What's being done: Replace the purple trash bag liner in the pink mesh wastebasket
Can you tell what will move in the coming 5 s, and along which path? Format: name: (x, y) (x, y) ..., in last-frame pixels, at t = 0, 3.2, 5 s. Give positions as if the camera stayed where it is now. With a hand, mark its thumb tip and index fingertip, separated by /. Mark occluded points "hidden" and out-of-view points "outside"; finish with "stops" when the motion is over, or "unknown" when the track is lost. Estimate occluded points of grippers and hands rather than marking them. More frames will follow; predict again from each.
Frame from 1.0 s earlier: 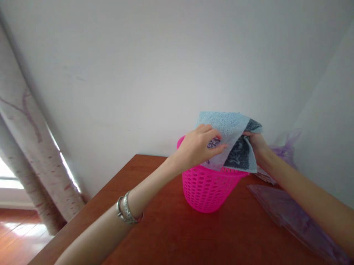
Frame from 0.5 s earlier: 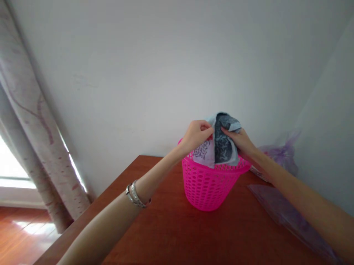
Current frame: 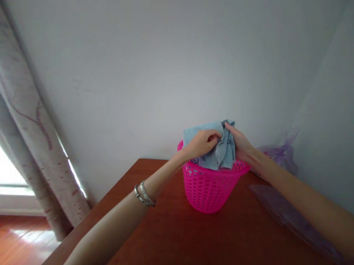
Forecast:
light blue patterned towel: (213, 147) (229, 147) (333, 228)
empty translucent purple trash bag: (288, 216) (288, 216) outside
left hand: (217, 140)/(224, 141) (197, 144)/(193, 140) (188, 147)/(182, 145)
right hand: (219, 128)/(212, 136) (256, 142)/(244, 145) outside/(349, 192)

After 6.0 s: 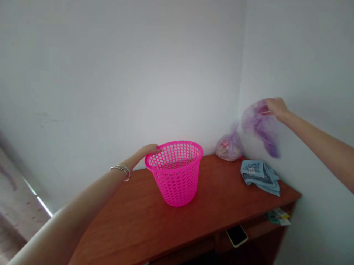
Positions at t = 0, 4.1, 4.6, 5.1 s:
empty translucent purple trash bag: (261, 125) (164, 100) (183, 106) (174, 145)
left hand: (162, 150)/(157, 151) (99, 86)/(105, 82) (146, 100)/(155, 95) (158, 140)/(157, 142)
right hand: (265, 103)/(259, 105) (227, 73)/(233, 73) unknown

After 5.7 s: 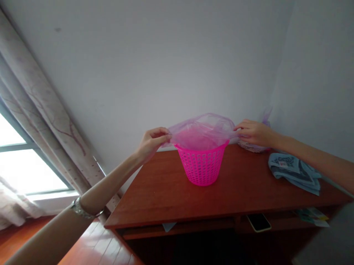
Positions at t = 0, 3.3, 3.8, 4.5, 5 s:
empty translucent purple trash bag: (201, 134) (203, 155) (200, 156) stops
left hand: (172, 138)/(171, 139) (174, 167)/(175, 165) (175, 174)/(176, 169) (171, 175)/(170, 170) (193, 120)/(199, 118)
right hand: (239, 137)/(235, 137) (229, 157)/(226, 155) (223, 160)/(222, 159) (222, 162)/(220, 157) (235, 140)/(232, 136)

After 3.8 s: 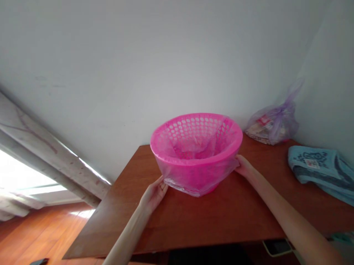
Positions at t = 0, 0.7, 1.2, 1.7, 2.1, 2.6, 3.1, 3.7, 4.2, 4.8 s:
left hand: (163, 180)/(164, 173) (158, 181)/(157, 174) (184, 104)/(194, 100) (210, 116)/(215, 116) (188, 106)/(188, 116) (147, 153)/(162, 150) (165, 181)/(165, 175) (190, 213)/(188, 201) (184, 210)/(184, 208) (187, 208)/(187, 206)
right hand: (228, 158)/(227, 157) (227, 161)/(224, 154) (251, 134)/(245, 128) (245, 126)/(229, 121) (242, 117)/(229, 116) (175, 129)/(155, 128) (189, 114)/(172, 103) (219, 192)/(218, 192) (222, 205)/(221, 194) (223, 207)/(223, 197)

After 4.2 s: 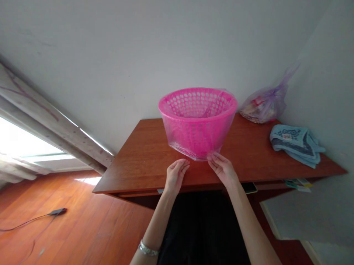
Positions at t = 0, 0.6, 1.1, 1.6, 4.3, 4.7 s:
left hand: (184, 160)/(184, 161) (187, 160)/(186, 159) (189, 163)/(188, 159) (185, 168)/(183, 157) (191, 77)/(204, 73) (207, 90)/(215, 85)
right hand: (213, 158)/(213, 152) (213, 160)/(214, 155) (214, 163)/(215, 153) (214, 165)/(213, 156) (247, 91)/(238, 87) (236, 93)/(224, 99)

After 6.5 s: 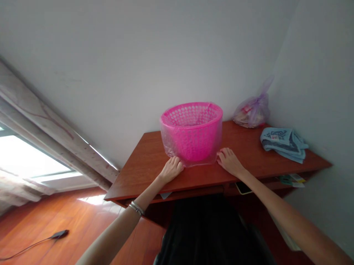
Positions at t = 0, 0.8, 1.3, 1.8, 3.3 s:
empty translucent purple trash bag: (192, 136) (192, 135) (193, 136) (193, 137) (193, 116)
left hand: (183, 164)/(181, 166) (176, 162)/(173, 163) (174, 169)/(175, 165) (174, 176)/(175, 168) (163, 137)/(164, 128)
right hand: (220, 158)/(218, 155) (211, 161)/(213, 159) (223, 155)/(215, 157) (225, 164)/(219, 158) (235, 127)/(228, 118)

